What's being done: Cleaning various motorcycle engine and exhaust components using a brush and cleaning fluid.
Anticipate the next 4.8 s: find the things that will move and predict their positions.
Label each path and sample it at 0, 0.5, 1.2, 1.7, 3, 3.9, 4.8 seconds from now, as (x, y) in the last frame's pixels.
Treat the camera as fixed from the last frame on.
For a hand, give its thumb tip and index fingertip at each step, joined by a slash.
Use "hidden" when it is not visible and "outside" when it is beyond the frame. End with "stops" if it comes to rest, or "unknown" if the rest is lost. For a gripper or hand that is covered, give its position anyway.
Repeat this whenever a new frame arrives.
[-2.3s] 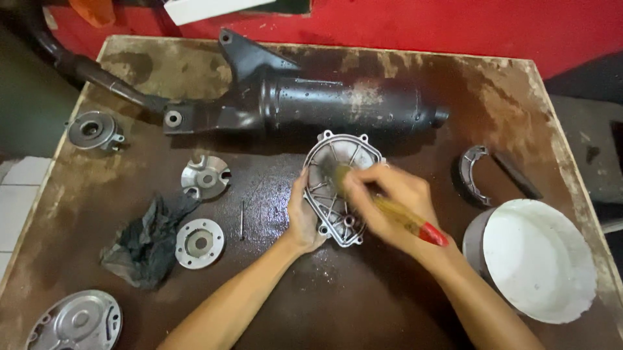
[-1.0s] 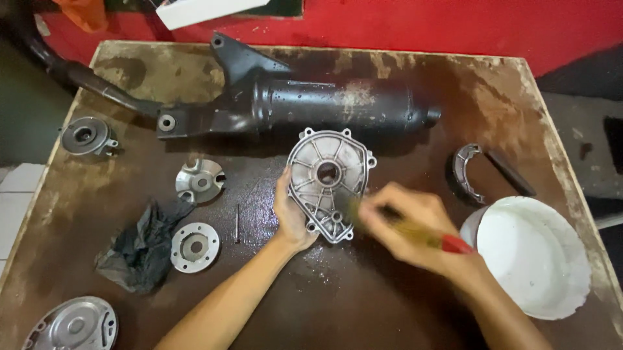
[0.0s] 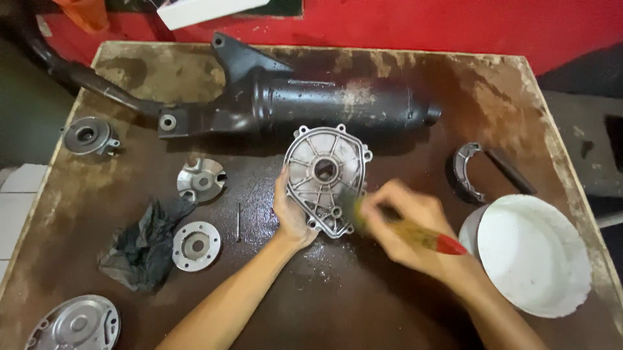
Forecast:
paintbrush with yellow ferrule and red tip: (404, 228) (385, 235) (387, 214) (394, 203) (394, 210) (383, 213) (411, 201)
ribbed metal gearbox cover: (325, 180) (333, 181) (340, 183) (346, 190) (344, 192) (350, 194) (346, 188)
left hand: (283, 169)/(313, 158) (291, 169)/(324, 159) (293, 168)/(327, 159) (299, 168)/(343, 163) (295, 166)/(343, 159) (305, 172)/(342, 167) (301, 166)/(339, 161)
right hand: (371, 202)/(374, 197) (349, 221)/(349, 212) (350, 201)/(354, 194) (356, 190)/(359, 182) (357, 187)/(363, 176) (343, 207)/(343, 197) (371, 182)/(373, 178)

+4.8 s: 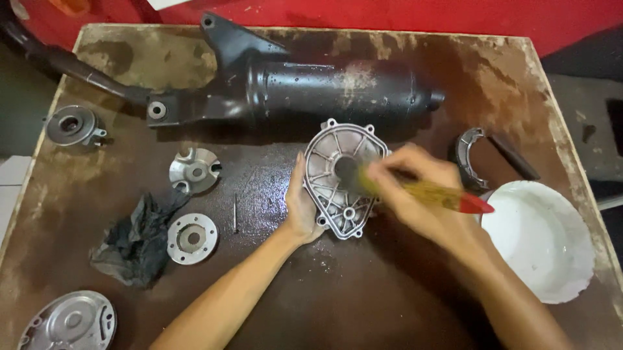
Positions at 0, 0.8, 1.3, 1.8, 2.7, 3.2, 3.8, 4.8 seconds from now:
paintbrush with yellow ferrule and red tip: (415, 191) (430, 186) (426, 199) (409, 205) (410, 178) (419, 179) (411, 199) (353, 164)
ribbed metal gearbox cover: (345, 178) (334, 173) (335, 174) (333, 173) (344, 179) (328, 165) (327, 171) (263, 124)
left hand: (298, 156)/(337, 149) (287, 155)/(326, 142) (287, 154)/(330, 146) (284, 154)/(327, 144) (298, 155)/(340, 149) (281, 151)/(315, 141) (281, 151)/(313, 138) (182, 111)/(208, 95)
right hand: (372, 172)/(375, 167) (392, 161)/(400, 155) (380, 178)/(383, 174) (366, 200)/(365, 189) (372, 151)/(380, 141) (392, 152)/(395, 153) (392, 178)/(394, 190) (351, 135)/(327, 129)

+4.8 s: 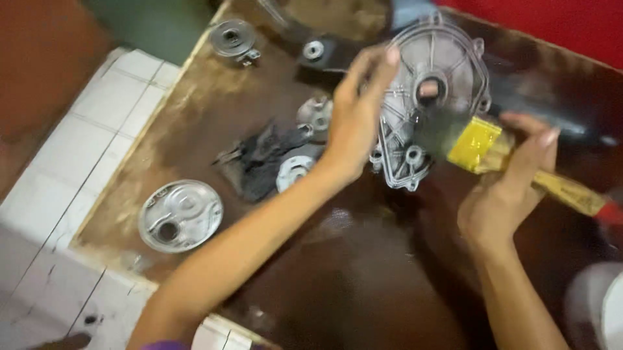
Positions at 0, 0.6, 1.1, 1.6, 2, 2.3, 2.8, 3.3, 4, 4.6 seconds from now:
paintbrush with yellow ferrule and red tip: (526, 172) (253, 82) (246, 101) (286, 192) (600, 265) outside outside outside (486, 213) (529, 199)
ribbed metal gearbox cover: (428, 99) (206, 101) (212, 105) stops
round silver engine cover: (180, 216) (180, 216) (180, 216) (220, 200) (433, 196) (571, 214) (585, 217) (512, 181) (467, 156) (459, 158)
left hand: (390, 58)/(400, 52) (154, 89)/(170, 84) (171, 140)/(164, 145) (212, 203)/(189, 171) (414, 164)/(429, 167) (551, 179)/(572, 192) (569, 167)/(610, 195) (503, 141)/(536, 148) (453, 127)/(489, 129) (445, 123)/(482, 125)
right hand: (548, 143)/(508, 128) (234, 58)/(230, 74) (211, 80)/(217, 95) (247, 181)/(250, 186) (547, 226)/(536, 213) outside outside unknown

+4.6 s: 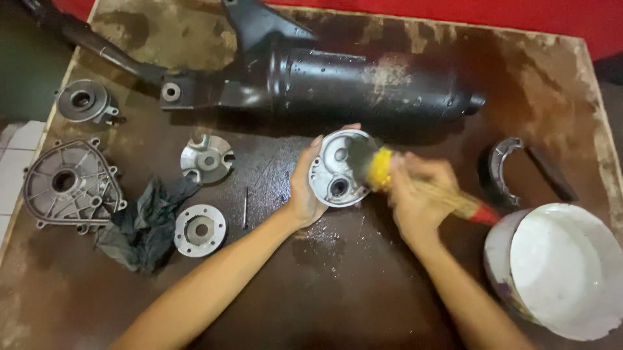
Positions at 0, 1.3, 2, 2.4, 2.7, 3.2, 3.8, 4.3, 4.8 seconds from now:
paintbrush with yellow ferrule and red tip: (421, 187) (424, 190) (397, 210) (419, 193) (400, 210) (399, 207) (382, 222) (393, 212) (406, 197)
round silver engine cover: (344, 168) (341, 163) (334, 164) (336, 159) (335, 159) (341, 163) (338, 167) (334, 160) (337, 163)
left hand: (317, 138)/(357, 127) (310, 137)/(351, 123) (303, 142)/(341, 117) (305, 141)/(344, 120) (307, 139)/(346, 120) (312, 142)/(352, 124) (313, 143)/(353, 126) (305, 140)/(343, 119) (309, 140)/(346, 121)
right hand: (378, 179)/(393, 176) (383, 179)/(391, 178) (378, 186)/(386, 188) (400, 169)/(407, 173) (389, 178)/(399, 178) (382, 182)/(393, 180) (371, 185)/(384, 182) (386, 177)/(396, 175) (388, 171)/(395, 172)

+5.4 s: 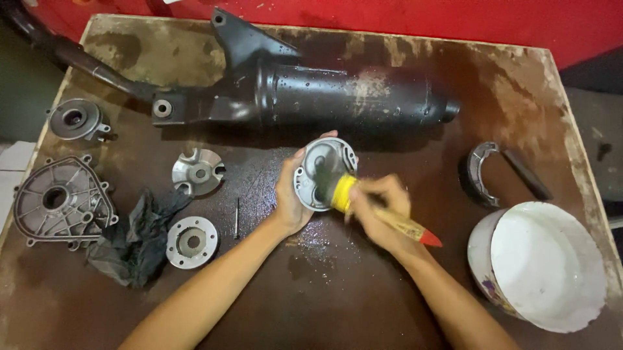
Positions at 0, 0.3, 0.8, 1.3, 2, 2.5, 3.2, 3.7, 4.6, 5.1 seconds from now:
paintbrush with yellow ferrule and red tip: (377, 211) (372, 218) (375, 206) (392, 191) (382, 216) (374, 223) (388, 203) (383, 207) (393, 201) (393, 204)
right hand: (368, 179)/(379, 176) (357, 188)/(367, 185) (368, 179)/(378, 175) (368, 175)/(378, 172) (355, 197)/(366, 194) (357, 189)/(368, 188) (361, 188)/(371, 185) (352, 194)/(363, 192) (372, 180)/(381, 180) (364, 190)/(371, 189)

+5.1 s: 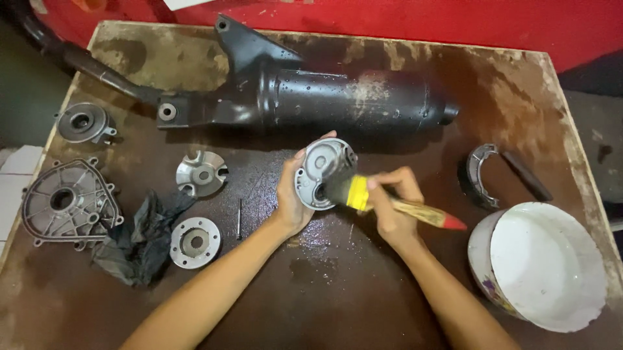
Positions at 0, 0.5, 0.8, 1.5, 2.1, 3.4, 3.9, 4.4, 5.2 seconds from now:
paintbrush with yellow ferrule and red tip: (392, 204) (383, 214) (385, 211) (379, 215) (380, 208) (385, 210) (392, 198) (381, 205) (387, 198)

